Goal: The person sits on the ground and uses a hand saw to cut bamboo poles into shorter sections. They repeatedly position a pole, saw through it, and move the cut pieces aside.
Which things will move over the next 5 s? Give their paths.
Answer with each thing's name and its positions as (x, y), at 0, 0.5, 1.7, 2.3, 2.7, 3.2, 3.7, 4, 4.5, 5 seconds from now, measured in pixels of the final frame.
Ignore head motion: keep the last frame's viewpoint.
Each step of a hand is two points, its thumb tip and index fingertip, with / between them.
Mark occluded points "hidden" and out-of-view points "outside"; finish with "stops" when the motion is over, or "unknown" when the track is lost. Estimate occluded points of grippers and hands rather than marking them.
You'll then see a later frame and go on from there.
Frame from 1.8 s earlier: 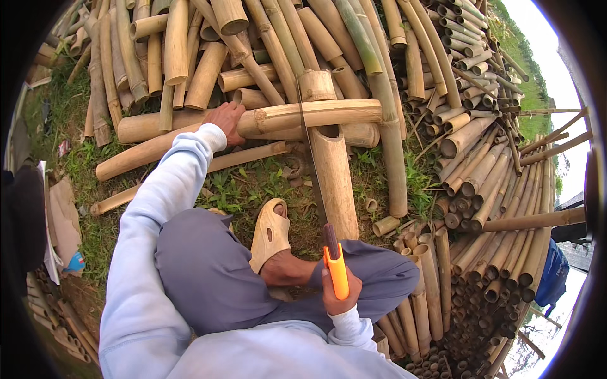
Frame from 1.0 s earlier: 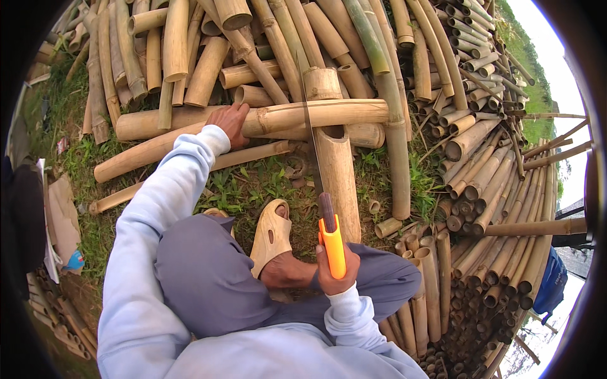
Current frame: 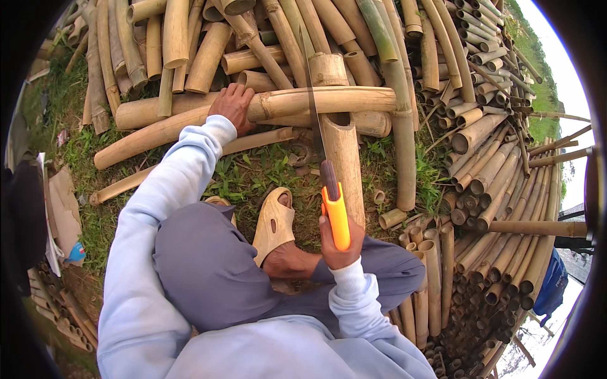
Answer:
hand saw with orange handle: (323, 152) (328, 172) (436, 163) stops
long thick tan bamboo pole: (242, 108) (239, 113) (236, 164) (217, 170) (218, 166) (223, 163) (219, 167) (224, 171) (219, 175) (219, 174)
slender tan bamboo pole: (286, 36) (286, 36) (286, 36) (262, 5) outside (230, 101) hidden hidden hidden hidden
pair of slender bamboo poles: (305, 25) (305, 25) (305, 25) (305, 25) (305, 25) (305, 25) (305, 25) (305, 25) outside outside
left hand: (249, 121)/(248, 97) (247, 125)/(248, 97) (245, 180)/(246, 149) (250, 189)/(255, 158) (252, 187)/(256, 156) (254, 180)/(259, 151) (252, 184)/(252, 157) (251, 187)/(255, 159) stops
right hand: (321, 218)/(325, 208) (327, 248)/(330, 236) (399, 137)/(403, 128) (290, 71)/(304, 60) (285, 39)/(304, 39) (279, 187)/(293, 178) unknown

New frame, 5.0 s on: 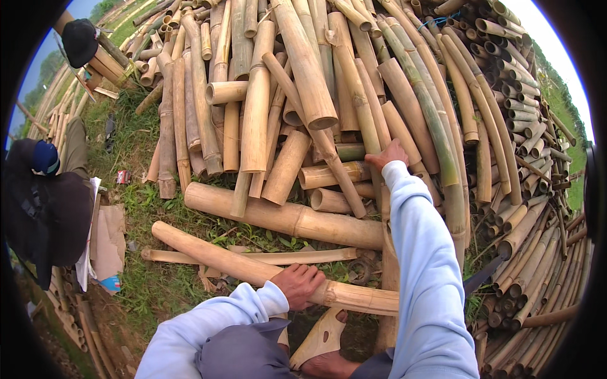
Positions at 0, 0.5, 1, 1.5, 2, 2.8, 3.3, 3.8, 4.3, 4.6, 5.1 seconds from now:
hand saw with orange handle: (476, 280) (476, 280) (476, 280) (476, 280) (476, 280) (476, 280) (476, 280) (476, 280) (452, 301) (456, 301) (469, 307)
long thick tan bamboo pole: (283, 280) (291, 287) (280, 271) (290, 273) (288, 273) (287, 273) (294, 274) (309, 265) (314, 250) (318, 243) (310, 222)
pair of slender bamboo poles: (370, 109) (418, 107) (523, 347) outside hidden hidden hidden hidden hidden hidden hidden
left hand: (307, 300)/(316, 277) (307, 302)/(313, 280) (310, 289)/(319, 268) (311, 294)/(319, 269) (313, 292)/(321, 269) (308, 292)/(316, 269) (309, 292)/(316, 266) (307, 277)/(318, 253) (309, 263)/(316, 236) (306, 255)/(310, 232) (307, 237)/(308, 212)
right hand: (368, 157)/(393, 144) (400, 80)/(436, 75) (419, 271)/(447, 234) unknown

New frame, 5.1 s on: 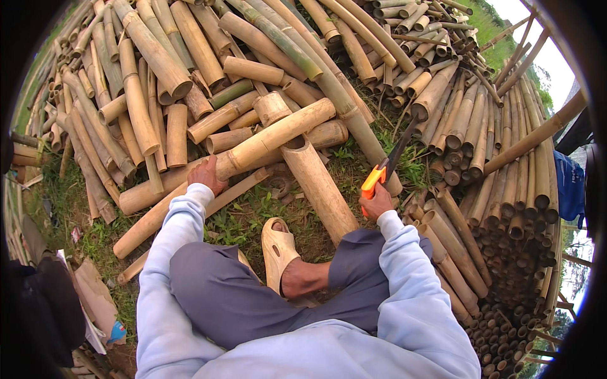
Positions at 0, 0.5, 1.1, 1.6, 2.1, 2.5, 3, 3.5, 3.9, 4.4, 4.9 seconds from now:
hand saw with orange handle: (391, 161) (362, 158) (270, 177) (279, 183) (267, 162) (275, 178) (281, 190) (287, 197) (286, 197) (291, 203) (297, 205)
right hand: (362, 194)/(368, 191) (384, 243)/(385, 240) (321, 234)/(322, 225) (327, 245)/(326, 231) (307, 217)/(309, 213) (313, 233)/(314, 226) (323, 248)/(325, 237) (331, 261)/(332, 253) (330, 258)/(330, 250) (329, 265)/(328, 254) (337, 265)/(338, 253)

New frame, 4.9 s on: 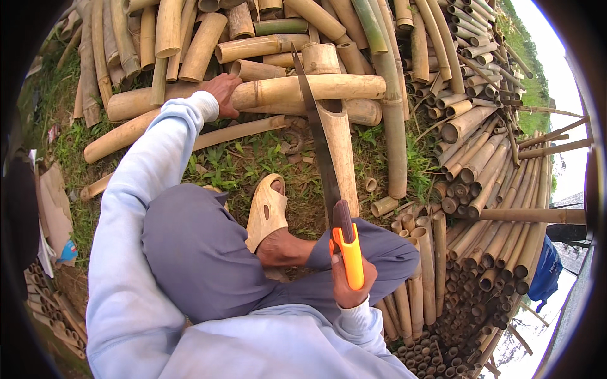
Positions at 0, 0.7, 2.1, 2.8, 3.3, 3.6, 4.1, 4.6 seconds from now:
hand saw with orange handle: (329, 180) (315, 143) (319, 160) (316, 117) (308, 102) (311, 117) stops
right hand: (332, 253)/(337, 240) (316, 215)/(320, 211) (323, 232)/(327, 224) (318, 185)/(324, 189) (309, 167)/(314, 173) (313, 189)/(317, 186) stops

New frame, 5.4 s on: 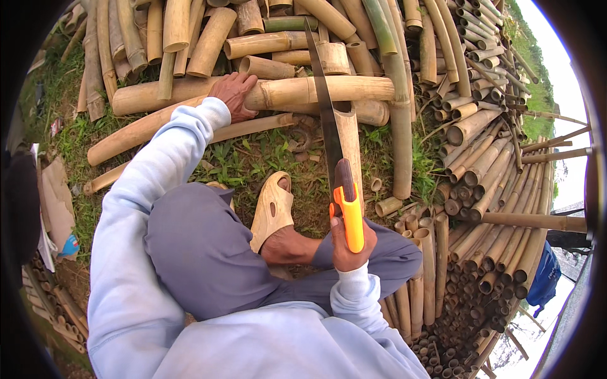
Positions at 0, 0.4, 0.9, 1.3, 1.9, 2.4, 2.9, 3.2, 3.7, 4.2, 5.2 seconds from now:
hand saw with orange handle: (333, 147) (328, 166) (322, 165) (328, 183) (338, 183) (454, 200) (463, 195) (470, 210) (428, 203) (353, 175) (342, 186)
long thick tan bamboo pole: (239, 98) (240, 98) (239, 97) (242, 97) (244, 96) (241, 94) (252, 119) (261, 116) (253, 106) (251, 105) (243, 93)
left hand: (250, 114)/(250, 85) (250, 113)/(250, 86) (249, 114)/(249, 87) (248, 112)/(251, 83) (250, 110)/(250, 83) (248, 109)/(250, 80) (255, 137)/(255, 109) (261, 133)/(259, 105) (258, 123)/(259, 93) (256, 121)/(258, 93) (253, 108)/(256, 83)
right hand: (333, 222)/(339, 207) (329, 238)/(334, 230) (320, 237)/(323, 232) (327, 251)/(329, 243) (331, 254)/(335, 247) (417, 261)/(414, 263) (422, 253)/(422, 258) (426, 266)/(425, 268) (393, 267)/(392, 269) (347, 249)/(352, 232) (340, 261)/(344, 251)

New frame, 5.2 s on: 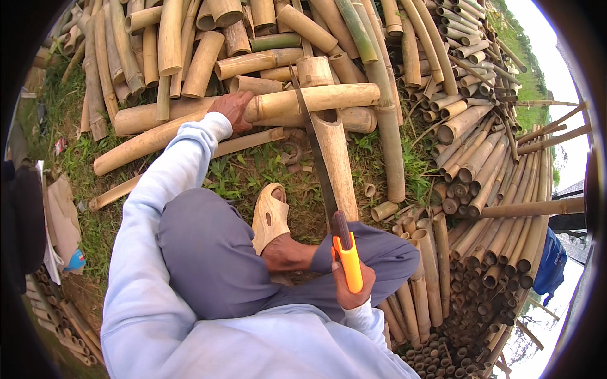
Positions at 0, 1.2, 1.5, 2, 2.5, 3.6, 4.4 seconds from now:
hand saw with orange handle: (327, 189) (426, 167) (398, 162) (410, 170) stops
long thick tan bamboo pole: (236, 111) (249, 125) (248, 152) (246, 144) (236, 152) (195, 153) (497, 203)
short tan bamboo section: hidden hidden hidden hidden (345, 143) (373, 38) hidden
left hand: (246, 125)/(247, 101) (248, 140)/(249, 113) (244, 168)/(248, 139) (243, 160)/(247, 132) (247, 164)/(250, 140) (254, 172)/(259, 146) (499, 243)/(542, 181)
right hand: (335, 264)/(338, 254) (402, 178)/(406, 180) (384, 195)/(402, 186) (388, 204)/(406, 195) (394, 127)/(384, 127) outside (333, 143)/(347, 125)

